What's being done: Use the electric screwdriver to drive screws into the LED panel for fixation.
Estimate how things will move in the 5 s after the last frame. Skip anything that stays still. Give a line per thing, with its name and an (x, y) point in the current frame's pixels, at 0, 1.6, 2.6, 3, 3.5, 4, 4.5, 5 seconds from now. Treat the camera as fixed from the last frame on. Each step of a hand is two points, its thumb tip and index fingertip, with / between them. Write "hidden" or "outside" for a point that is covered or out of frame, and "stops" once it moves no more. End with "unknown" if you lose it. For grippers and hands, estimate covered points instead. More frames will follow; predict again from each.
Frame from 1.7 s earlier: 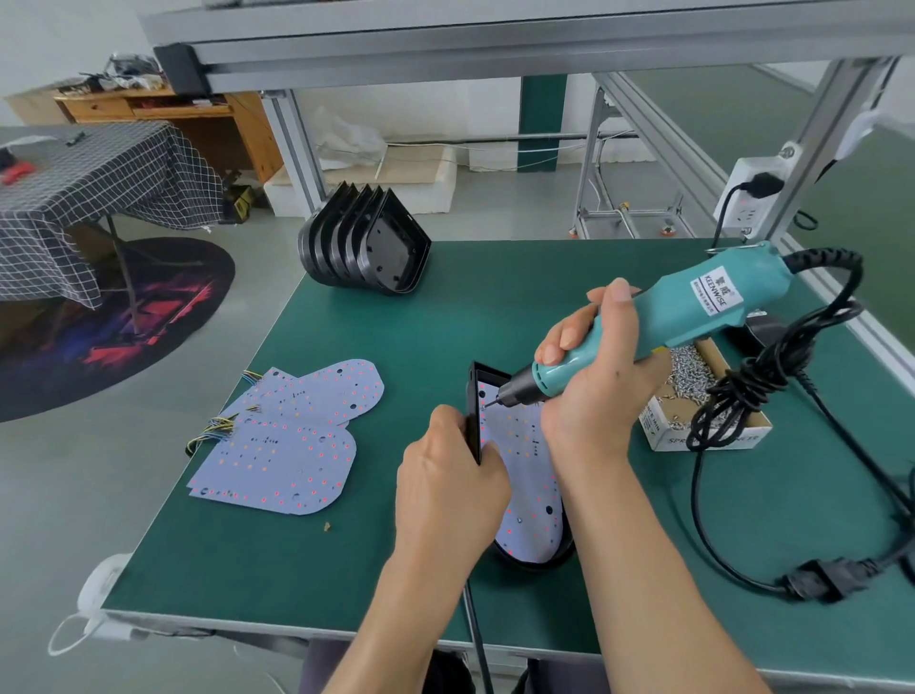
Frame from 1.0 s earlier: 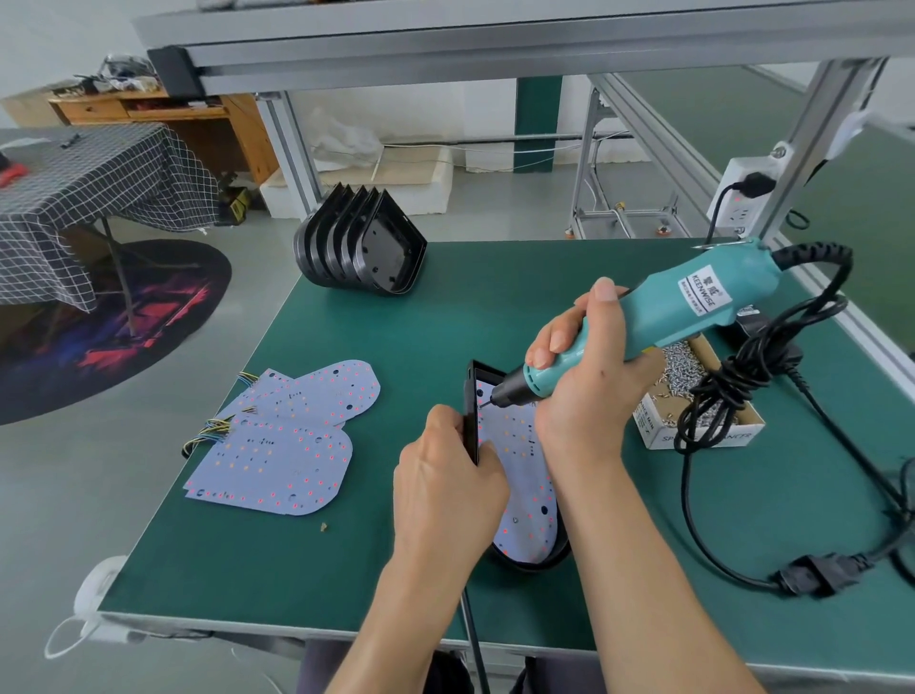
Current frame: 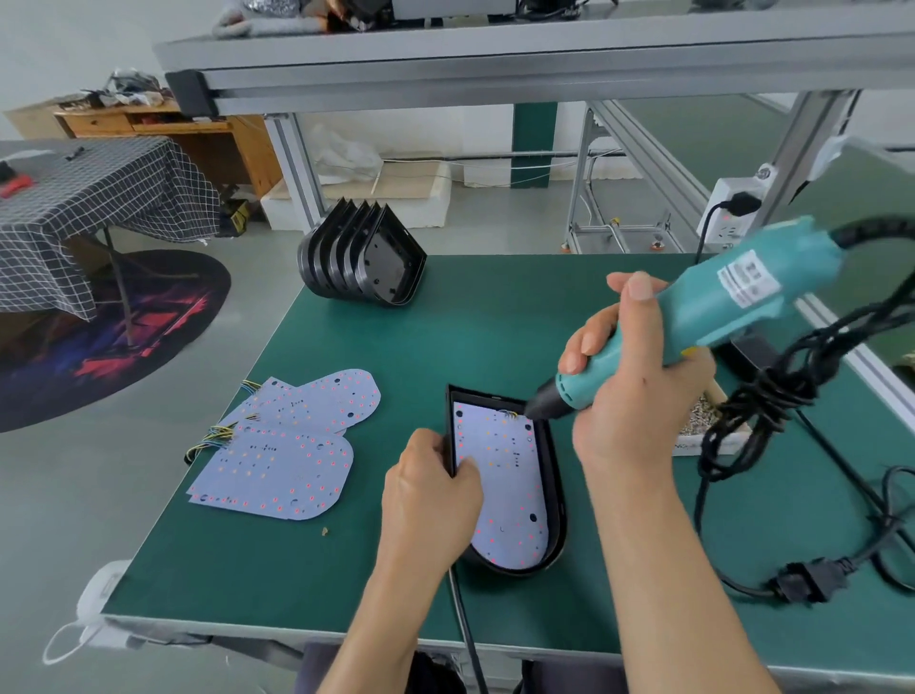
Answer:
teal electric screwdriver: (683, 315) (585, 446) stops
black housing with fitted LED panel: (505, 478) (328, 432) (549, 482) outside hidden hidden hidden hidden
left hand: (463, 454)/(455, 455) (277, 413)/(306, 347) (531, 458)/(528, 432) (884, 405)/outside unknown
right hand: (625, 282)/(607, 301) (666, 577)/(649, 585) (669, 425)/(604, 421) outside unknown

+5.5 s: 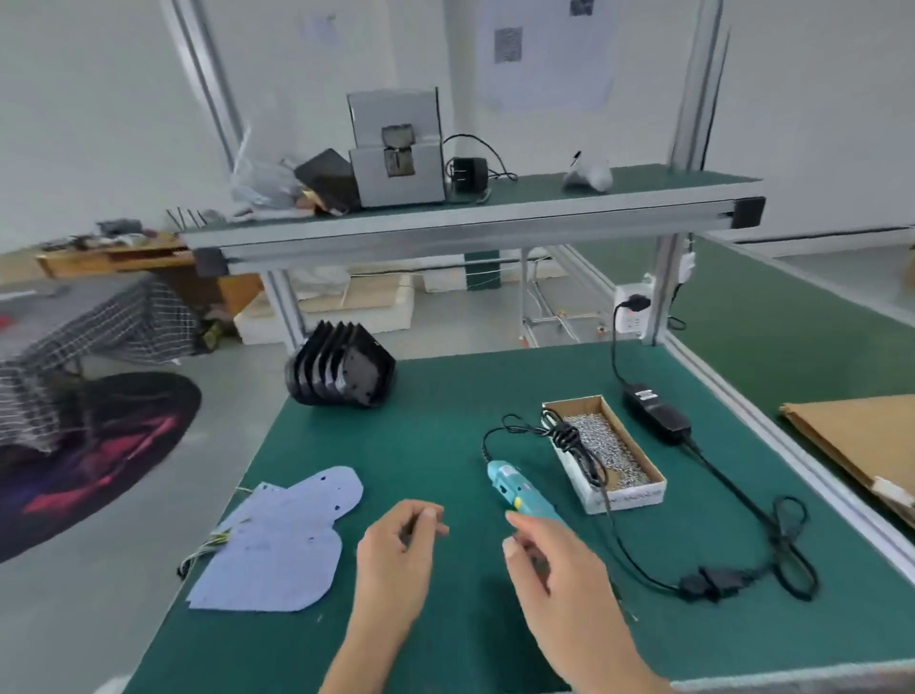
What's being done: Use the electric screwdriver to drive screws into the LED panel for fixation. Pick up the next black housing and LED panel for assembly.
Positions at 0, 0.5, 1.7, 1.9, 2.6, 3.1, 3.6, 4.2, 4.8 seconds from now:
black plastic housing: (367, 366) (367, 366) (425, 456) (441, 501) (425, 512) stops
white LED panel with cable: (269, 568) (269, 568) (269, 568) (269, 568) (269, 568) (238, 566) (180, 536) (186, 454) (482, 348)
left hand: (429, 516)/(446, 522) (408, 505)/(388, 539) (394, 498)/(379, 537) (389, 497)/(372, 538) (184, 606)/(195, 578) (162, 606)/(188, 584) (126, 596)/(166, 594) (76, 597)/(60, 609) (48, 530)/(106, 560)
right hand: (509, 548)/(503, 521) (394, 441)/(389, 447) (438, 527)/(453, 517) (496, 613)/(485, 585) (305, 571)/(320, 556) (213, 604)/(251, 528) (151, 553)/(203, 513) (78, 452)/(86, 444) (479, 303)/(460, 308)

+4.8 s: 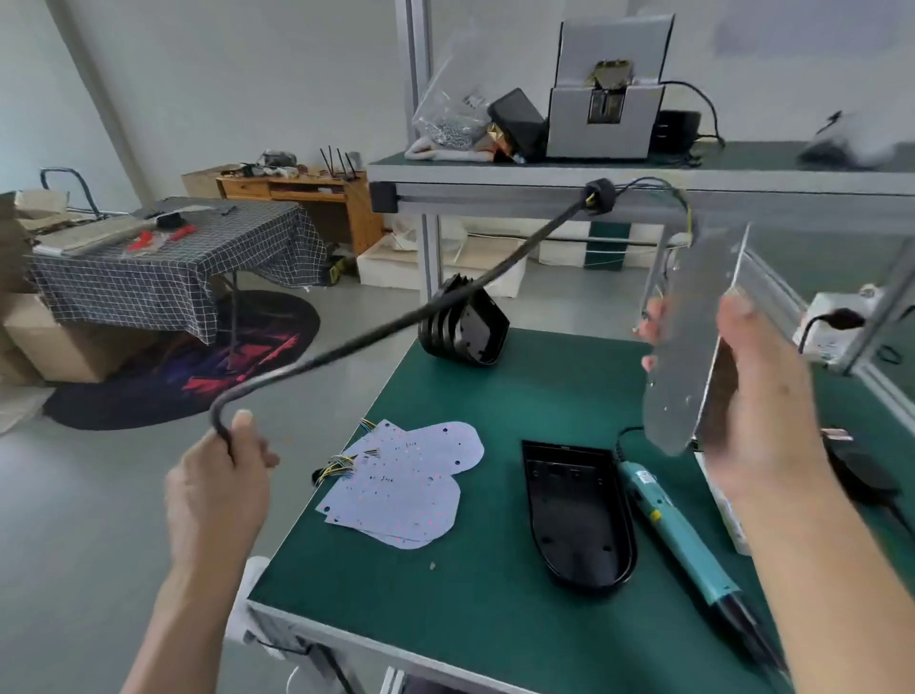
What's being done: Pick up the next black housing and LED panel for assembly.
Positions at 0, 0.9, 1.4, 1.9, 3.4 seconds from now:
black plastic housing: (578, 512) (578, 512) (578, 512) (585, 525) (630, 502)
white LED panel with cable: (696, 341) (641, 521) (640, 525) (634, 530) (648, 539)
left hand: (239, 419)/(274, 456) (561, 432)/(540, 449) (565, 432)/(555, 460) (569, 438)/(553, 462) (558, 436)/(543, 403)
right hand: (738, 286)/(673, 288) (632, 465)/(627, 467) (636, 474)/(616, 471) (625, 477)/(607, 471) (651, 506)/(646, 457)

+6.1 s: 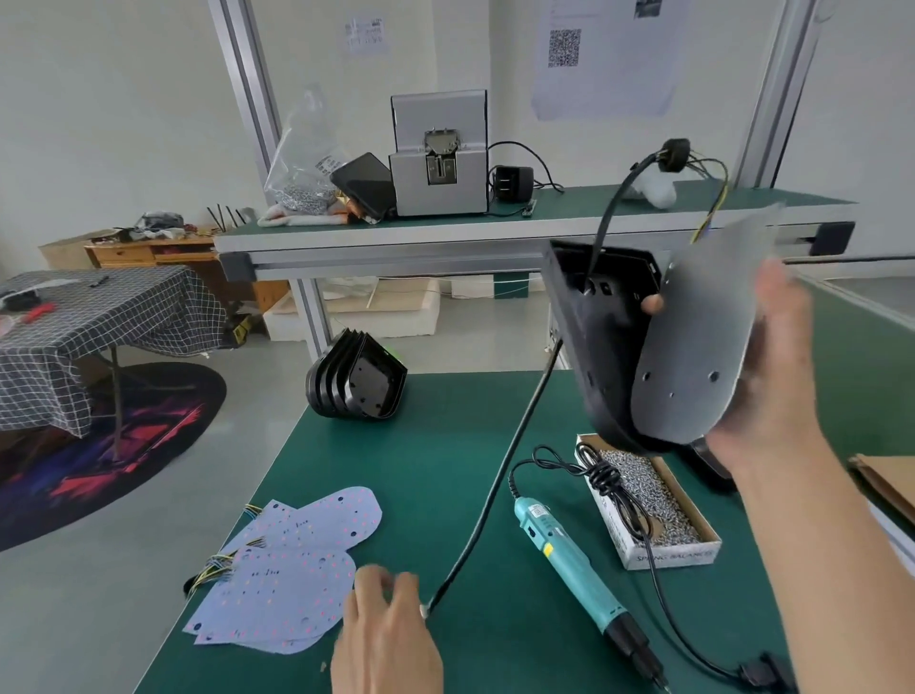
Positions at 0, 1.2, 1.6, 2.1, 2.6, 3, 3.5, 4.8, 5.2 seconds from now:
black plastic housing: hidden (531, 534) (531, 552) (523, 548) (519, 521) (523, 525) (524, 522) (519, 538) (505, 534)
white LED panel with cable: hidden (582, 530) (593, 548) (590, 555) (568, 559) (575, 552) (568, 545) (570, 584) (574, 589)

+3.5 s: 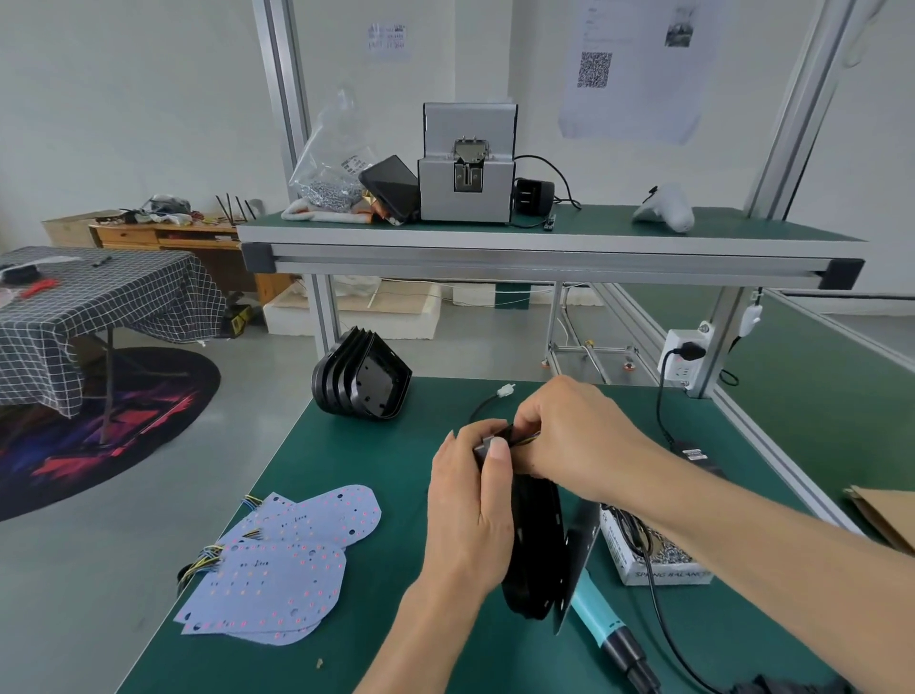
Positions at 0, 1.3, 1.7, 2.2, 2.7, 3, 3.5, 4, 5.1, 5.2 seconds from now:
black plastic housing: (536, 529) (531, 545) (517, 539) (521, 551) (513, 538) (530, 549) (517, 558) (513, 561) (500, 548) (491, 576)
white LED panel with cable: (578, 555) (579, 593) (583, 599) (571, 610) (558, 622) (610, 649) (584, 627) (580, 630) (557, 643) (553, 625)
left hand: (489, 438)/(511, 424) (478, 442)/(503, 429) (467, 435)/(501, 431) (474, 447)/(507, 440) (464, 445)/(499, 437) (468, 449)/(509, 442) (461, 462)/(498, 449) (456, 474)/(492, 459) (460, 443)/(478, 483) (474, 445)/(490, 499)
right hand: (499, 450)/(513, 459) (489, 452)/(512, 468) (499, 475)/(465, 458) (493, 457)/(494, 458) (496, 474)/(475, 477) (504, 475)/(489, 472) (508, 491)/(466, 485) (499, 498)/(457, 487) (538, 584)/(520, 551) (540, 556)/(529, 524)

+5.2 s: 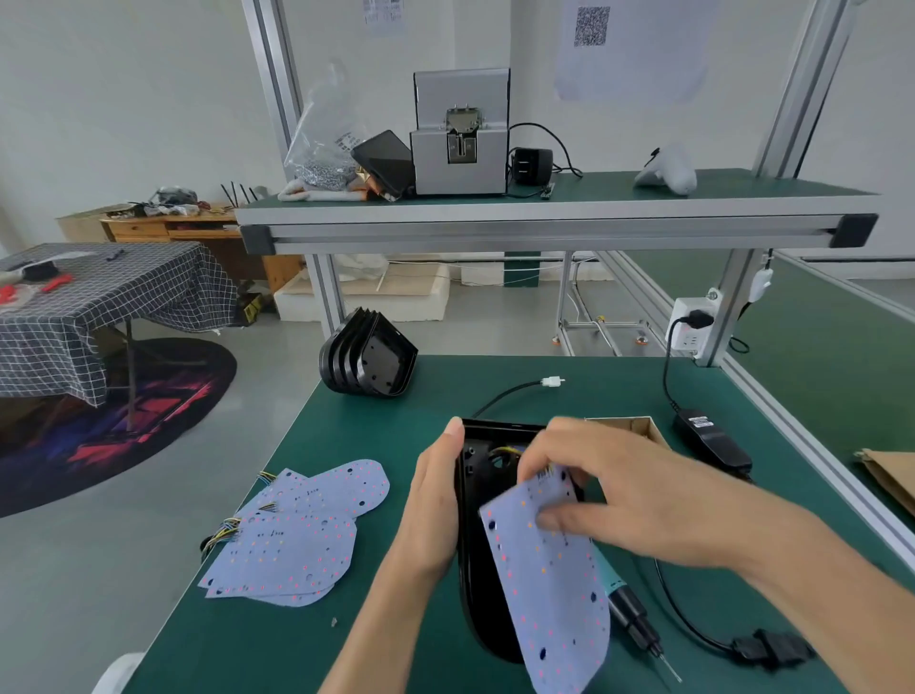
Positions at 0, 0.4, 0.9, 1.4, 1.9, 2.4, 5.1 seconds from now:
black plastic housing: (489, 537) (533, 536) (529, 540) (545, 548) (570, 542) (548, 552) (604, 610)
white LED panel with cable: (548, 580) (531, 524) (526, 537) (541, 545) (563, 542) (547, 546) hidden
left hand: (469, 412)/(489, 466) (468, 411)/(519, 449) (455, 430)/(510, 459) (463, 429)/(526, 472) (482, 447)/(536, 440) (501, 474)/(502, 468) (507, 461)/(507, 491)
right hand: (535, 516)/(524, 486) (533, 457)/(535, 433) (555, 456)/(566, 379) (572, 453)/(556, 474) (588, 466)/(573, 460) (576, 473)/(573, 487) (573, 547)/(528, 562)

